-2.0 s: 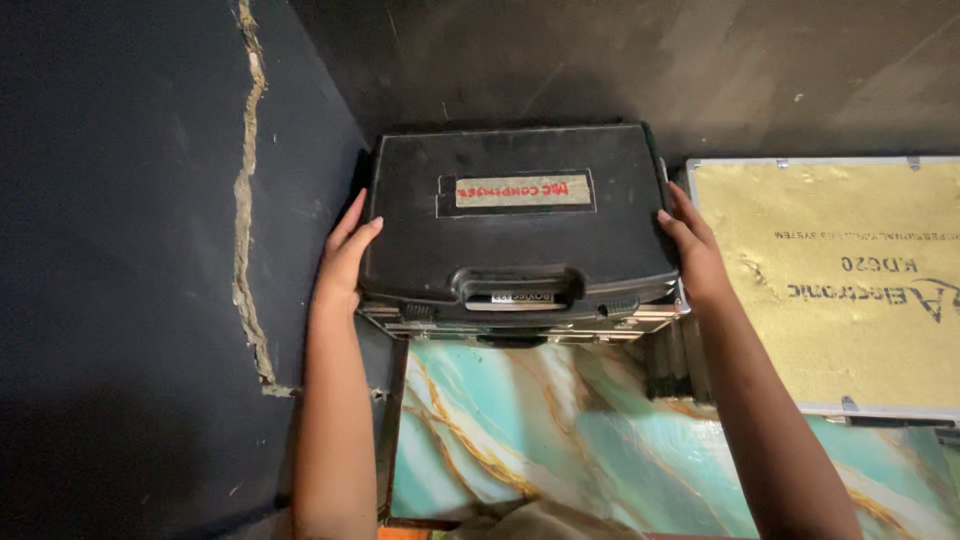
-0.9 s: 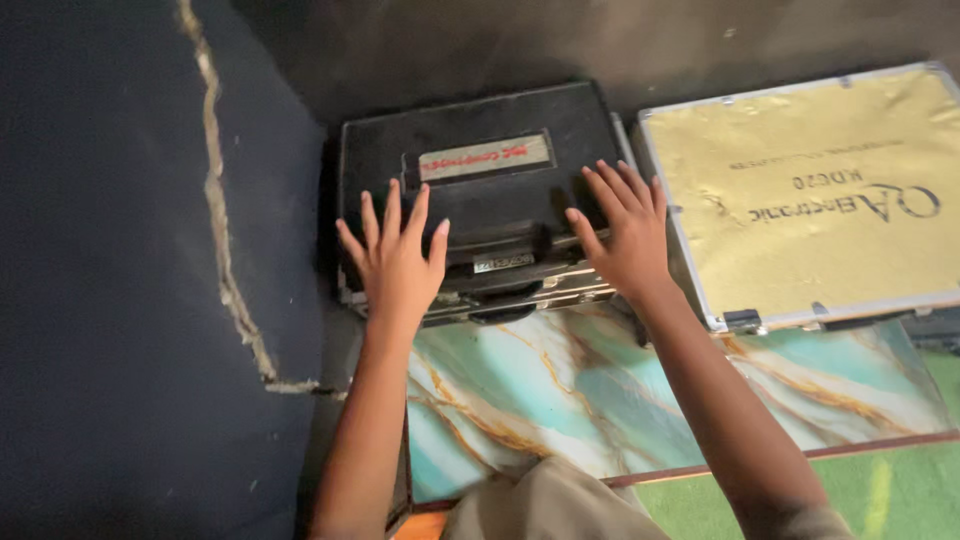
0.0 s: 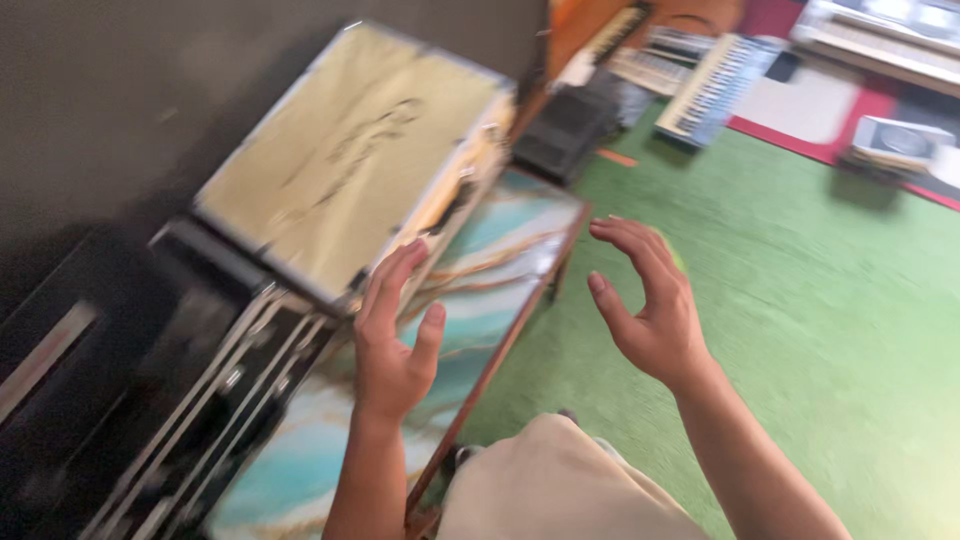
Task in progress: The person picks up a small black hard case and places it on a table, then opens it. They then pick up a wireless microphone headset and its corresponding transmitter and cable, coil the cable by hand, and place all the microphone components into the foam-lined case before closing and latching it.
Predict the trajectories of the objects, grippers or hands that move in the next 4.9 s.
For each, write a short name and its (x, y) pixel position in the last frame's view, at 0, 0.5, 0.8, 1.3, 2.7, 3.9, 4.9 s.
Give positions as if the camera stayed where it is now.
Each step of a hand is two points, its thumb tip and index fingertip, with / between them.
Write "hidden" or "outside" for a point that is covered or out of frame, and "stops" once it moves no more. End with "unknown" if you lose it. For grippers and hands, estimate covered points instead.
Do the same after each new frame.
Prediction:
left hand: (437, 303)/(421, 250) (721, 257)/(722, 204) (802, 211)/(817, 165) (855, 114)/(868, 83) outside outside (816, 118)/(803, 119)
right hand: (595, 281)/(598, 231) (908, 322)/(939, 280) outside outside outside outside (889, 140)/(888, 142)

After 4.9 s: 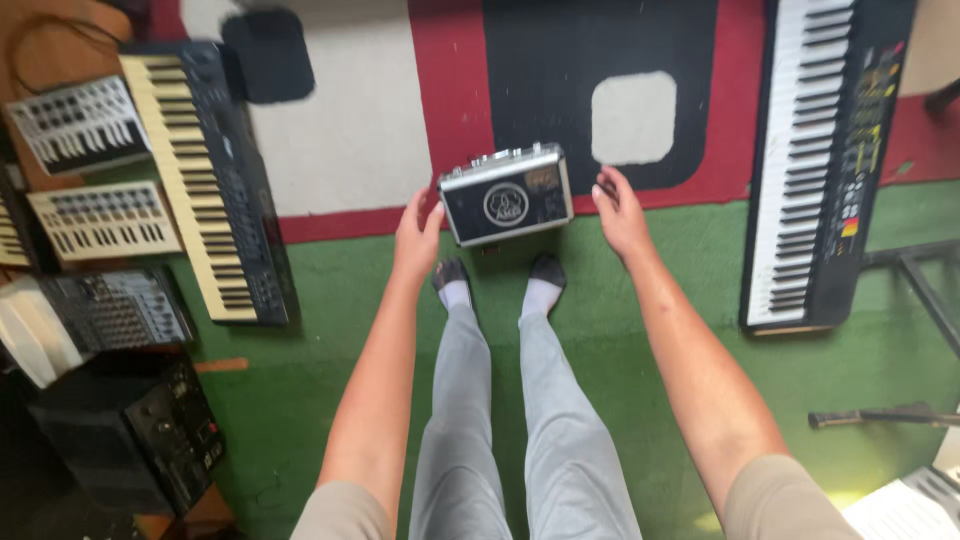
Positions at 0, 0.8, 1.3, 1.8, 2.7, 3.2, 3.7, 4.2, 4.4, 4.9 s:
small black AKG hard case with silver trim: (506, 199) (510, 176) (500, 189) (510, 275) hidden hidden outside outside hidden outside
left hand: (439, 214)/(424, 195) (464, 184)/(431, 181) (459, 191)/(441, 181) (440, 276)/(422, 266) unknown
right hand: (596, 193)/(603, 169) (553, 182)/(579, 152) (554, 190)/(561, 171) (585, 271)/(597, 249) unknown

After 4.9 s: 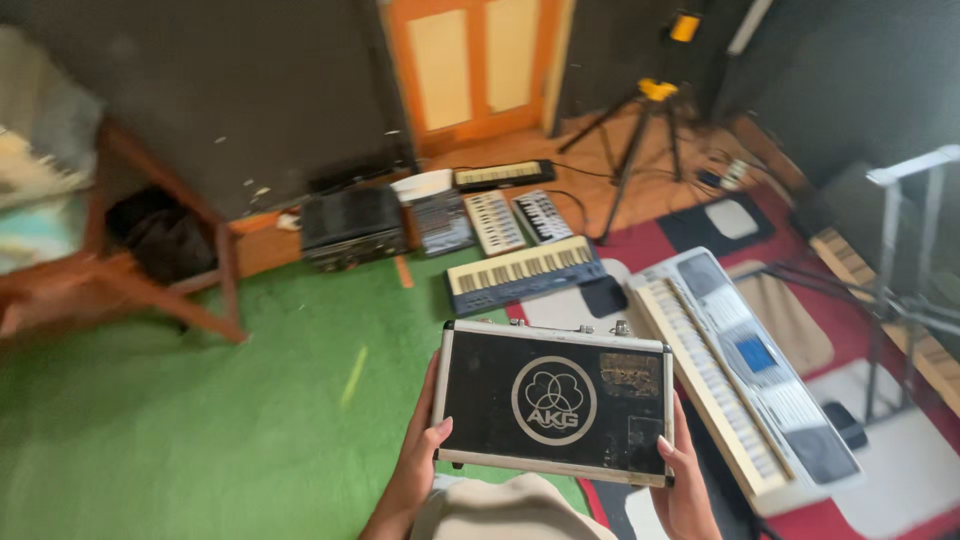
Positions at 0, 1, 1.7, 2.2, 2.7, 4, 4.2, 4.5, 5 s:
small black AKG hard case with silver trim: (554, 402) (170, 521) (60, 483) outside outside outside outside outside outside
left hand: (448, 428)/(441, 353) outside outside outside outside outside outside outside outside
right hand: (661, 445)/(666, 393) (287, 454)/(292, 404) (166, 414)/(173, 371) (87, 376)/(97, 335) outside outside outside outside outside

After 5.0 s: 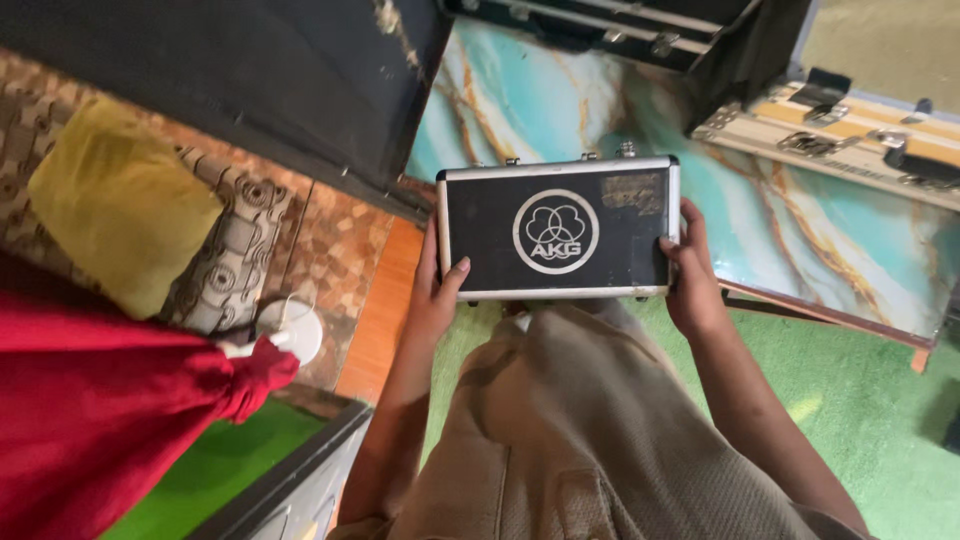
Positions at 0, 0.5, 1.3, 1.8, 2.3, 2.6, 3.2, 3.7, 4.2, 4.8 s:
small black AKG hard case with silver trim: (557, 229) (515, 143) (507, 104) (493, 96) (485, 74) (488, 65) (472, 60) (469, 57) (487, 36) (507, 29)
left hand: (466, 259)/(438, 208) (430, 144)/(414, 98) (442, 83)/(431, 47) (442, 49)/(434, 19) (472, 91)/(440, 27) (487, 117)/(464, 51) (490, 89)/(486, 8) (484, 123)/(494, 46) (467, 103)/(496, 37) (415, 21)/(415, 1)
right hand: (666, 244)/(674, 196) (604, 159)/(616, 141) (576, 130)/(589, 120) (543, 146)/(574, 137) (521, 115)/(572, 64) (512, 83)/(536, 41) (470, 141)/(491, 105) (542, 37)/(569, 11) (553, 82)/(576, 100) (566, 88)/(578, 79)

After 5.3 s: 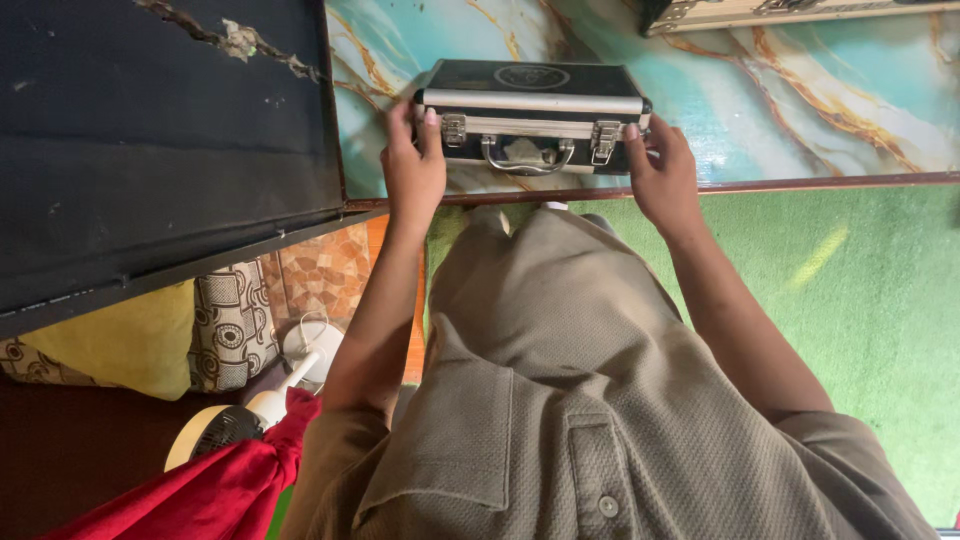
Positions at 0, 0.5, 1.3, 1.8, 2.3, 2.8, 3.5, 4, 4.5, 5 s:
small black AKG hard case with silver trim: (531, 117) (533, 123) (546, 101) (543, 100) (545, 158) (549, 174) (541, 138) stops
left hand: (433, 110)/(412, 94) (438, 145)/(406, 95) (473, 149)/(416, 106) (482, 167)/(419, 129) (432, 131)/(422, 105) (471, 124)/(434, 83) (483, 180)/(436, 124) (474, 187)/(476, 168) (453, 148)/(458, 163) (575, 185)/(572, 184)
right hand: (629, 129)/(640, 111) (624, 145)/(659, 82) (618, 160)/(678, 97) (632, 143)/(673, 91) (654, 120)/(681, 89) (634, 133)/(669, 79) (631, 174)/(676, 111) (634, 198)/(640, 173) (676, 158)/(678, 198) (726, 287)/(726, 282)

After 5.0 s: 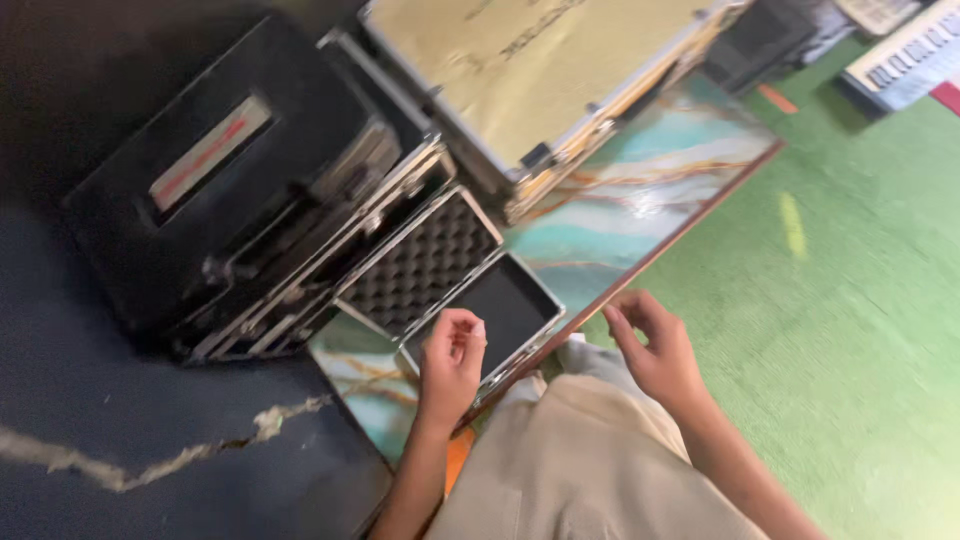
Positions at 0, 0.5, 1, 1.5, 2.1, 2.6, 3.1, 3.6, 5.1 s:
left hand: (480, 326)/(479, 327) (675, 343)/(680, 340) outside outside outside outside outside outside outside
right hand: (611, 316)/(611, 313) (857, 455)/(873, 435) outside outside outside outside outside outside outside

